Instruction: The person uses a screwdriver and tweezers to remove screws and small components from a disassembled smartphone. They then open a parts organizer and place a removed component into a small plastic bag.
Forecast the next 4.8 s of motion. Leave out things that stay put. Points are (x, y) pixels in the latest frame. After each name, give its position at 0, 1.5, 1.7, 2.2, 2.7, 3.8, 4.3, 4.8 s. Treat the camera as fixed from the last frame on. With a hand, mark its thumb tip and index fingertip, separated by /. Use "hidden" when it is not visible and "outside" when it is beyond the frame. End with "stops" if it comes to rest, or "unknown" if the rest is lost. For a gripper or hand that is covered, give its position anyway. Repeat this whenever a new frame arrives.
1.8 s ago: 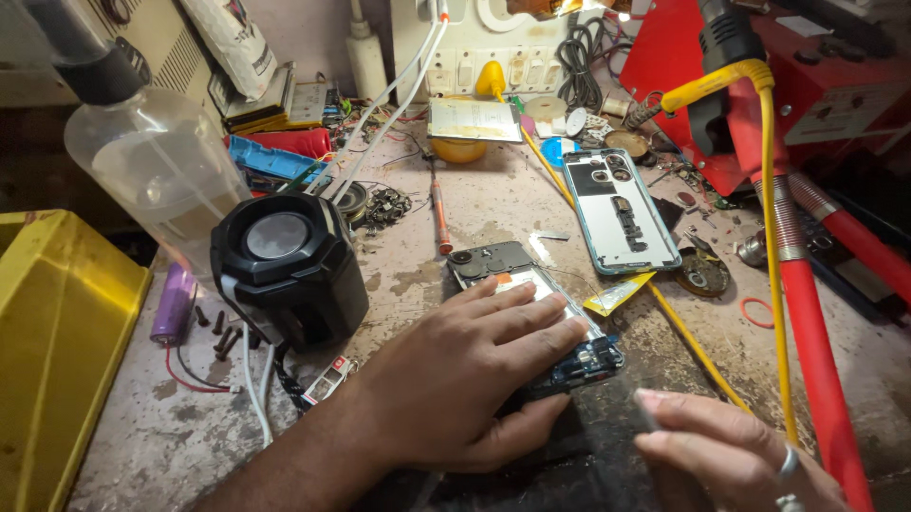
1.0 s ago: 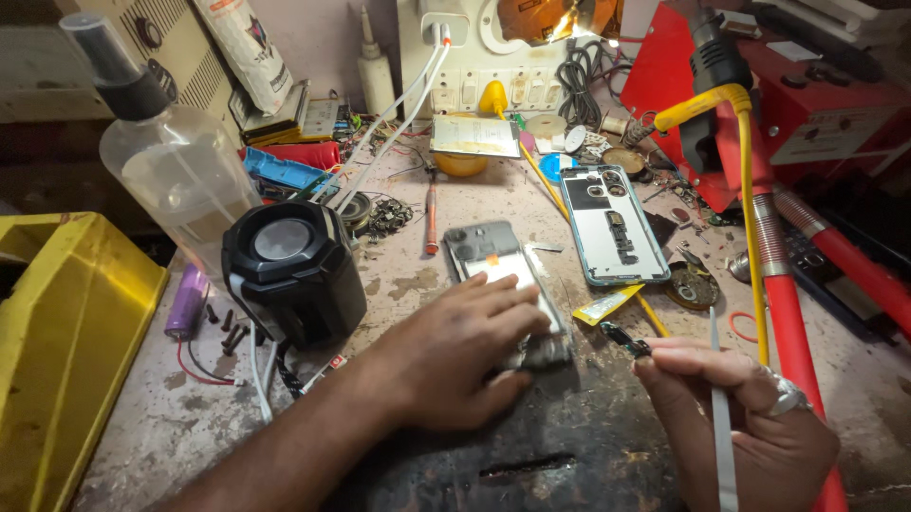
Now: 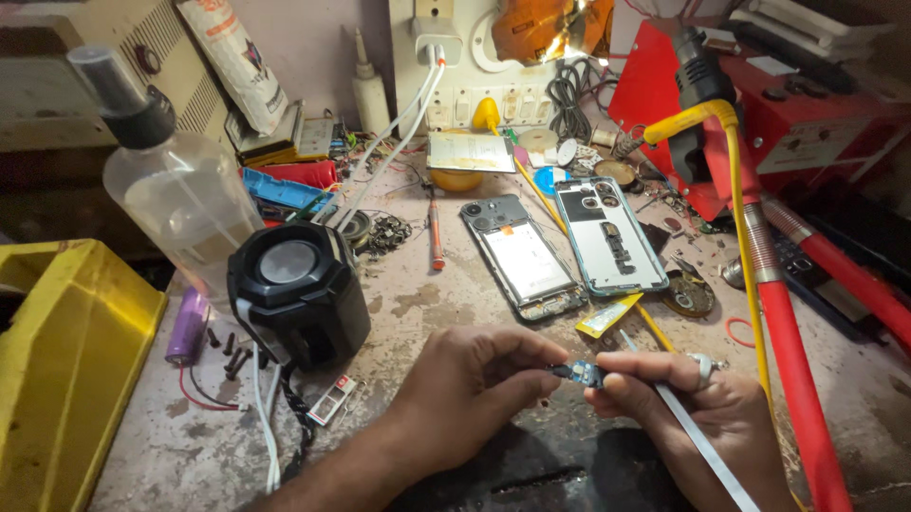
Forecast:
metal tweezers: (686, 424) (664, 440) (674, 433) (722, 425) (666, 430) (667, 421) (661, 422) (661, 431)
small blue circuit board: (579, 374) (576, 383) (575, 383) (584, 372) (568, 392) (566, 387) (564, 394) (553, 392)
left hand: (555, 383)/(563, 357) (544, 394)/(542, 372) (548, 390)/(541, 363) (528, 354)/(537, 334) (540, 377)/(545, 362) (539, 386)/(549, 383) (561, 420)/(582, 398) (561, 420)/(583, 372)
right hand: (614, 389)/(605, 364) (595, 426)/(606, 407) (599, 425)/(611, 407) (631, 396)/(617, 385) (610, 442)/(613, 417) (607, 431)/(614, 411) (608, 432)/(603, 401) (629, 433)/(602, 385)

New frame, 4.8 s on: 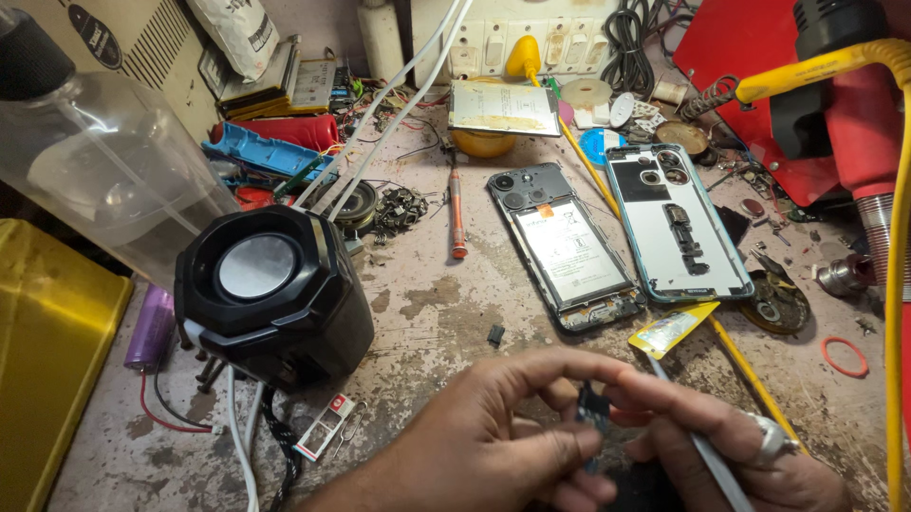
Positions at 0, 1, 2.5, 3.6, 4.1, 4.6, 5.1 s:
metal tweezers: (703, 444) (700, 471) (703, 472) (712, 467) (715, 470) (667, 475) (695, 471)
left hand: (595, 438)/(622, 378) (588, 419)/(603, 406) (587, 416)/(596, 394) (590, 421)/(596, 395) (597, 427)/(594, 397) (598, 428)/(594, 399) (592, 422)/(594, 392)
right hand: (665, 440)/(637, 386) (678, 466)/(688, 452) (684, 477)/(692, 460) (675, 449)/(694, 438) (683, 455)/(704, 440) (662, 468)/(631, 444) (672, 456)/(710, 449)

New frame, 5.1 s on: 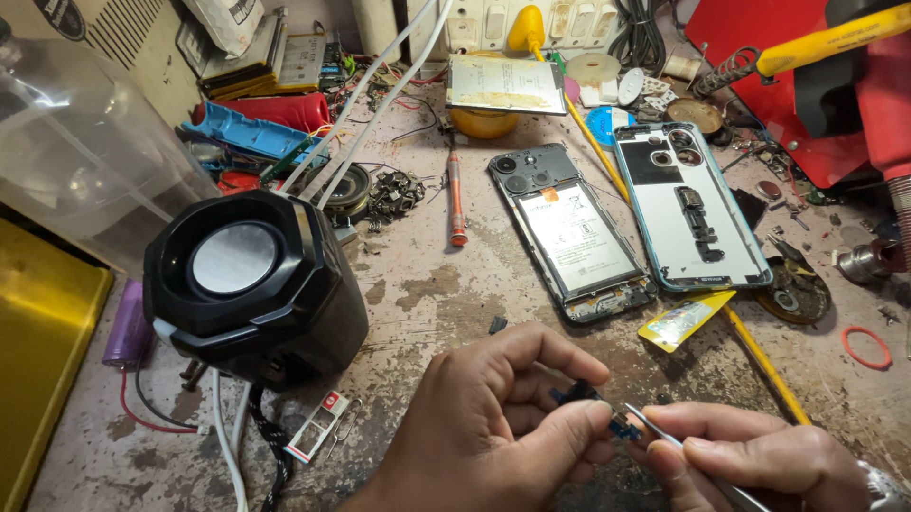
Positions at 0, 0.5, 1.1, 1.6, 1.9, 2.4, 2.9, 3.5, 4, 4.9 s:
metal tweezers: (700, 462) (694, 469) (676, 476) (758, 446) (758, 443) (700, 445) (683, 447) (666, 443) (813, 406) (596, 344)
small blue circuit board: (601, 411) (597, 410) (594, 406) (604, 409) (599, 404) (596, 406) (595, 408) (584, 400) (538, 375) (513, 361)
left hand: (597, 415)/(598, 383) (594, 418)/(598, 391) (594, 415)/(598, 393) (589, 422)/(590, 403) (551, 430)/(591, 389) (590, 424)/(595, 389) (569, 386)/(573, 369) (555, 406)/(563, 392) (514, 388)/(556, 316) (488, 315)/(519, 281)
right hand: (677, 446)/(716, 440) (682, 442)/(645, 408) (677, 468)/(640, 426) (705, 423)/(718, 417) (695, 419)/(674, 393) (638, 444)/(657, 416) (626, 439)/(633, 419) (606, 439)/(610, 419) (697, 377)/(678, 352) (620, 383)/(632, 351)

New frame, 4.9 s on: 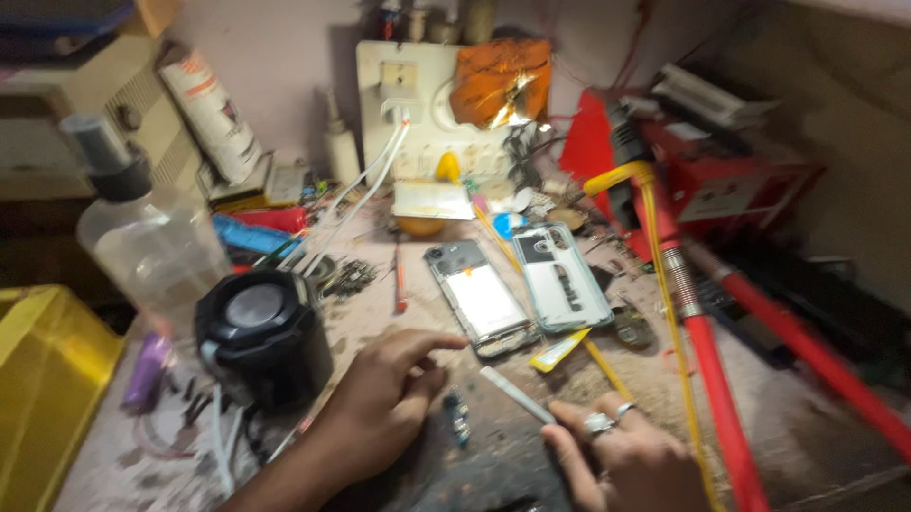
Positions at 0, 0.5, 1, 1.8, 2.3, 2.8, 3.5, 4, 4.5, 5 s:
yellowish translucent hinged parts box: hidden hidden hidden hidden hidden (674, 380) (523, 426) (512, 375) (489, 365) (489, 365)
right hand: (553, 435)/(559, 406) (722, 338)/(738, 297) outside unknown

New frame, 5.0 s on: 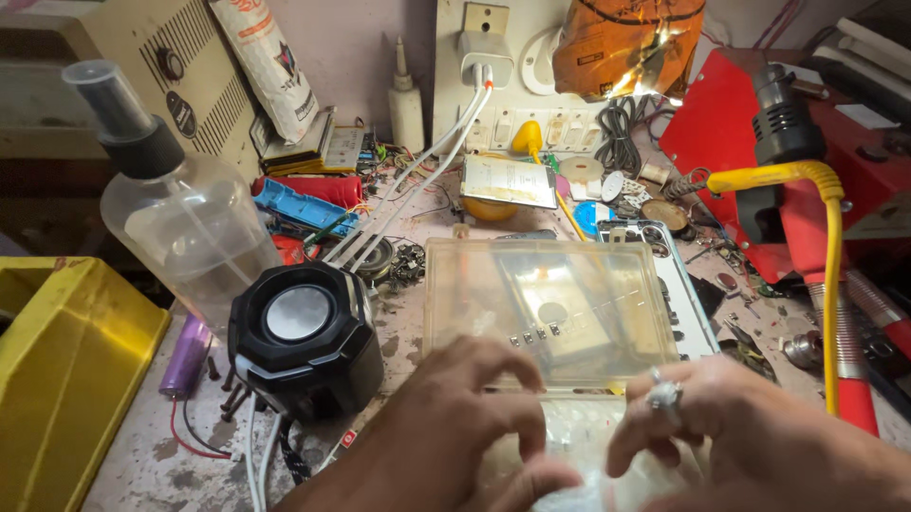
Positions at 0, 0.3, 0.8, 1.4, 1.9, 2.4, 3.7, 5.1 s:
bunch of small clear plastic parts bags: (572, 452) (567, 463) (599, 397) (566, 373) (564, 346) (564, 349) (535, 336) (537, 334)
left hand: (542, 456)/(534, 424) (512, 464)/(535, 435) (528, 390)/(537, 374) (547, 419)/(549, 343) (503, 369)/(528, 333) (545, 388)/(555, 349) (487, 329)/(515, 313) (514, 365)/(507, 317)
right hand: (645, 502)/(620, 447) (625, 452)/(602, 444) (702, 470)/(703, 421) (637, 399)/(620, 367) (605, 496)/(539, 458) (622, 391)/(609, 356) (744, 308)/(740, 232) (635, 410)/(643, 357)

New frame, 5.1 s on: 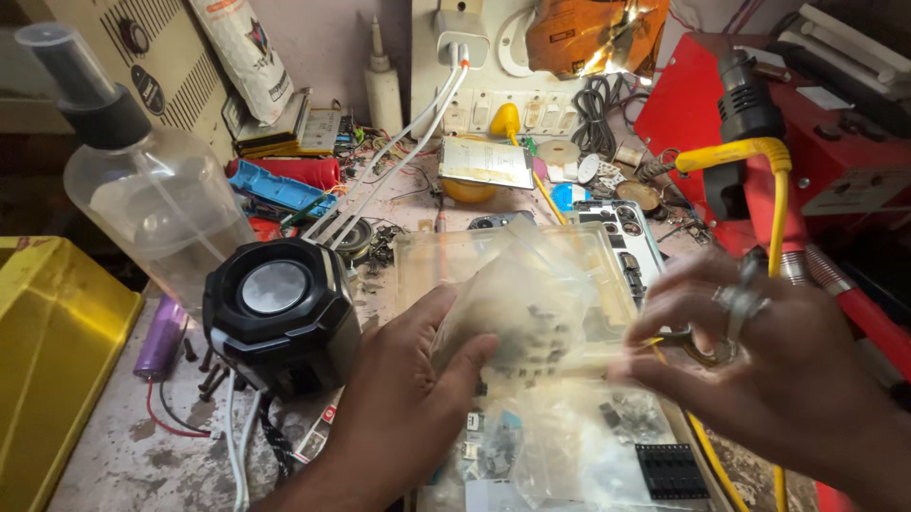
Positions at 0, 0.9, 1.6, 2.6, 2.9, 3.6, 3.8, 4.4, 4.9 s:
bunch of small clear plastic parts bags: (515, 313) (502, 325) (505, 320) (517, 320) (518, 323) (511, 313) (498, 315) (511, 317) (514, 320)
black component tape strip: (669, 471) hidden hidden (530, 324) (519, 312) (504, 306) (477, 319) hidden hidden
left hand: (493, 343)/(486, 298) (458, 309)/(494, 297) (482, 329)/(485, 289) (508, 353)/(516, 305) (503, 342)/(508, 300) (486, 337)/(493, 295) (491, 349)/(501, 289) (499, 332)/(503, 304) (496, 329)/(499, 298)
right hand: (609, 383)/(617, 333) (570, 302)/(564, 288) (602, 299)/(610, 225) (546, 347)/(565, 309) (596, 477)/(585, 386) (595, 331)/(577, 275) (550, 320)/(572, 279) outside/(676, 508) (601, 296)/(584, 294)

